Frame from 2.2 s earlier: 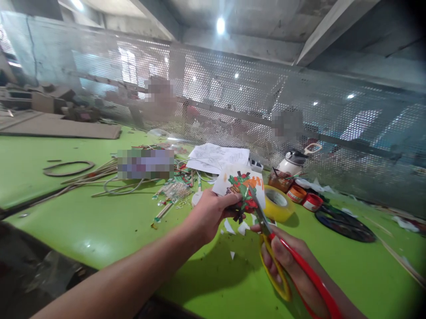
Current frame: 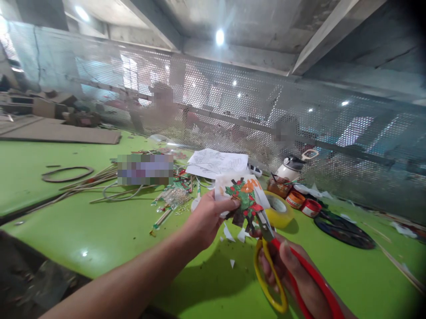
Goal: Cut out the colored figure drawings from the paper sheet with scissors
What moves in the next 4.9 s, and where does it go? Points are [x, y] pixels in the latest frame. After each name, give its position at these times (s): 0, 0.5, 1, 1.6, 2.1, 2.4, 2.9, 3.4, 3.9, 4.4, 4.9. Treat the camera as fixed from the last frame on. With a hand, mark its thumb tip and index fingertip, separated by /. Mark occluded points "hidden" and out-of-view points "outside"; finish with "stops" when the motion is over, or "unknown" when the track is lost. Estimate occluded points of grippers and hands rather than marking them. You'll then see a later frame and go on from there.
left hand: [244, 205]/[241, 197] [244, 207]/[245, 198] [246, 207]/[248, 196] [247, 207]/[248, 199] [249, 210]/[249, 200] [250, 211]/[252, 201] [253, 214]/[253, 200] [255, 214]/[253, 198] [253, 214]/[255, 197] [252, 215]/[254, 200] [245, 204]/[245, 203]

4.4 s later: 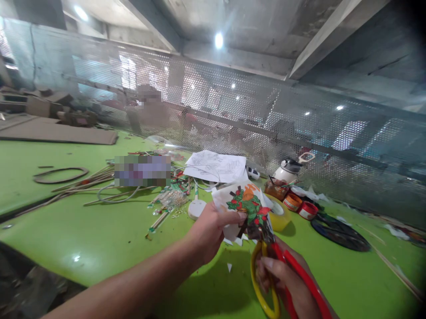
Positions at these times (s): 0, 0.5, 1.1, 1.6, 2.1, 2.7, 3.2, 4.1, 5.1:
left hand: [249, 218]/[251, 203] [243, 207]/[242, 206] [249, 210]/[249, 203] [251, 211]/[250, 203] [246, 208]/[248, 203] [246, 210]/[250, 202] [247, 211]/[250, 202] [244, 208]/[243, 206] [247, 210]/[244, 207]
right hand: [261, 255]/[260, 260] [260, 257]/[261, 270] [260, 255]/[259, 262] [261, 257]/[256, 259] [261, 258]/[255, 258] [260, 259]/[254, 259] [261, 258]/[255, 259] [261, 260]/[259, 273] [260, 260]/[258, 268]

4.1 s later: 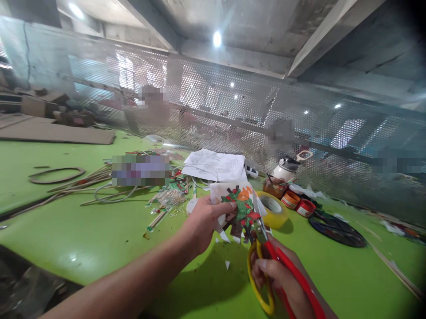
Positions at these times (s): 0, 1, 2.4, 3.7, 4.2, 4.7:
left hand: [241, 206]/[240, 204] [244, 208]/[241, 205] [242, 205]/[239, 199] [244, 207]/[234, 188] [239, 204]/[228, 181] [238, 202]/[223, 178]
right hand: [258, 258]/[256, 270] [257, 258]/[255, 265] [257, 258]/[253, 262] [258, 256]/[256, 261] [256, 262]/[244, 241] [257, 262]/[244, 240]

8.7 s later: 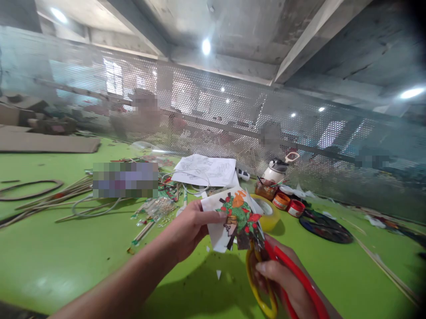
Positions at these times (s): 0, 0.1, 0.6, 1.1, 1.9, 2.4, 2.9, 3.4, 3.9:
paper with colored figure drawing: [233, 216] [233, 216] [232, 216] [229, 214] [223, 210] [225, 213] stops
left hand: [231, 218]/[233, 210] [230, 218]/[232, 210] [230, 217]/[233, 211] [227, 211]/[225, 206] [221, 204]/[220, 199] [224, 206]/[222, 203] [229, 207]/[226, 206] [229, 208]/[227, 205] [225, 205]/[225, 200]
right hand: [258, 261]/[255, 263] [258, 261]/[255, 264] [256, 261]/[255, 265] [255, 264]/[250, 257] [253, 266]/[240, 240] [252, 267]/[239, 238] [251, 270]/[237, 244] stops

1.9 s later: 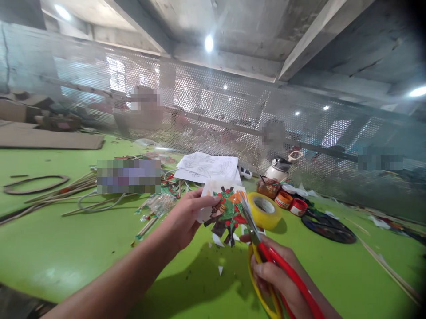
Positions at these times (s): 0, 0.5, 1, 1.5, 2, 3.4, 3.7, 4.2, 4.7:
left hand: [224, 200]/[222, 196] [227, 203]/[225, 200] [231, 204]/[228, 203] [231, 205]/[229, 202] [228, 202]/[228, 197] [225, 198]/[222, 198] [226, 197]/[220, 200] [225, 197]/[220, 194] [228, 197]/[223, 195]
right hand: [255, 263]/[242, 237] [253, 264]/[241, 235] [253, 266]/[239, 241] [251, 263]/[240, 242] [253, 264]/[238, 241] [251, 268]/[237, 247] [251, 267]/[237, 243] [251, 269]/[238, 248] [252, 265]/[241, 239]

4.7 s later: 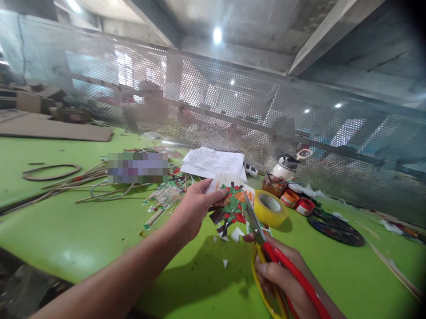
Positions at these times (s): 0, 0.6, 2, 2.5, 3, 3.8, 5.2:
paper with colored figure drawing: [231, 202] [230, 202] [243, 206] [243, 207] [241, 207] stops
left hand: [235, 192]/[230, 190] [234, 194]/[228, 191] [245, 205]/[238, 192] [246, 205]/[238, 192] [245, 203]/[238, 189] [239, 195]/[230, 183] [243, 202]/[232, 187]
right hand: [258, 260]/[246, 234] [259, 261]/[245, 237] [262, 259]/[256, 260] unknown

